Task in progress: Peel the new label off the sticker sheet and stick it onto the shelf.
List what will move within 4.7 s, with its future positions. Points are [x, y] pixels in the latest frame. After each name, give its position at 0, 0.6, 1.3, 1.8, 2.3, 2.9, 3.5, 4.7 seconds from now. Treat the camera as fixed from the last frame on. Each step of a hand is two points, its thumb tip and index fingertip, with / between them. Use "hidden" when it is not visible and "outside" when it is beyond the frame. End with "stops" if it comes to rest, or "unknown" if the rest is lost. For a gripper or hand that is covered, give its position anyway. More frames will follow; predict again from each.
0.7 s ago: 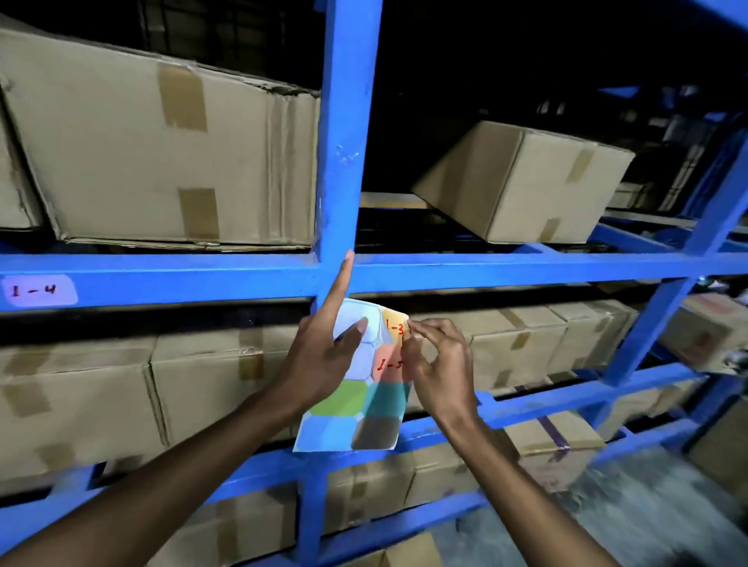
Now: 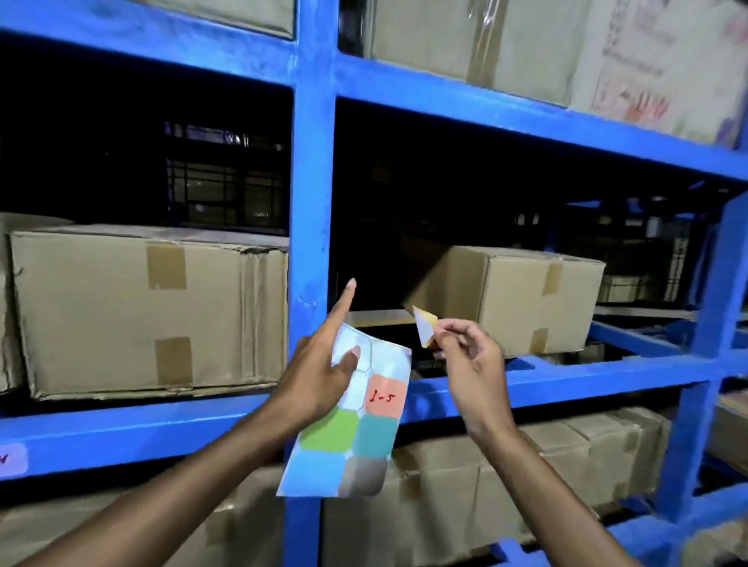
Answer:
multicolored sticker sheet: [351, 415] [413, 216] [406, 202] [401, 203] [396, 203] [399, 203] [412, 211] [457, 391]
yellow label marked 1-3: [425, 326] [487, 105] [494, 107] [494, 108] [493, 109] [492, 110] [494, 109] hidden
pink label marked 1-5: [385, 397] [441, 198] [429, 186] [426, 185] [423, 186] [423, 186] [434, 196] [499, 344]
left hand: [355, 343]/[354, 274] [437, 143]/[486, 71] [446, 131]/[487, 90] [439, 132]/[484, 88] [438, 135]/[481, 91] [440, 134]/[486, 85] [435, 152]/[483, 97] [454, 335]/[462, 293]
right hand: [436, 330]/[432, 328] [494, 111]/[500, 102] [495, 114]/[500, 103] [496, 111]/[505, 102] [502, 106]/[504, 107] [517, 128]/[502, 100] [512, 156]/[505, 119] [509, 346]/[512, 348]

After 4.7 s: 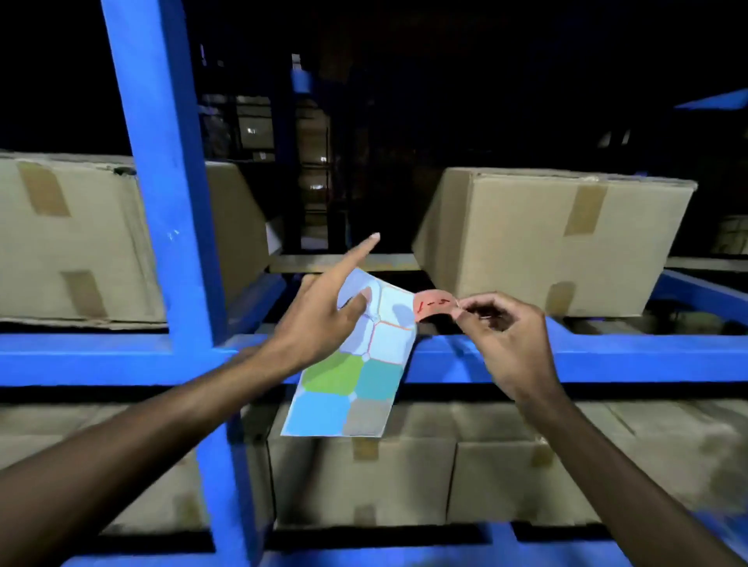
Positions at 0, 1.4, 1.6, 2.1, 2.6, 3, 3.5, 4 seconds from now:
multicolored sticker sheet: [353, 362] [297, 483] [297, 484] [292, 485] [302, 483] [309, 482] [318, 481] outside
pink label marked 1-5: [435, 304] [419, 374] [418, 375] [419, 373] [418, 372] [417, 373] [410, 372] [410, 372]
left hand: [365, 288]/[375, 228] [351, 388]/[407, 350] [351, 388]/[405, 350] [342, 391]/[403, 350] [316, 402]/[383, 362] [346, 395]/[408, 375] [348, 417]/[371, 371] outside/[315, 553]
right hand: [453, 309]/[453, 310] [436, 372]/[436, 380] [433, 371]/[436, 377] [448, 362]/[466, 373] [428, 380]/[448, 343] [426, 365]/[447, 348] [410, 379]/[415, 366] outside

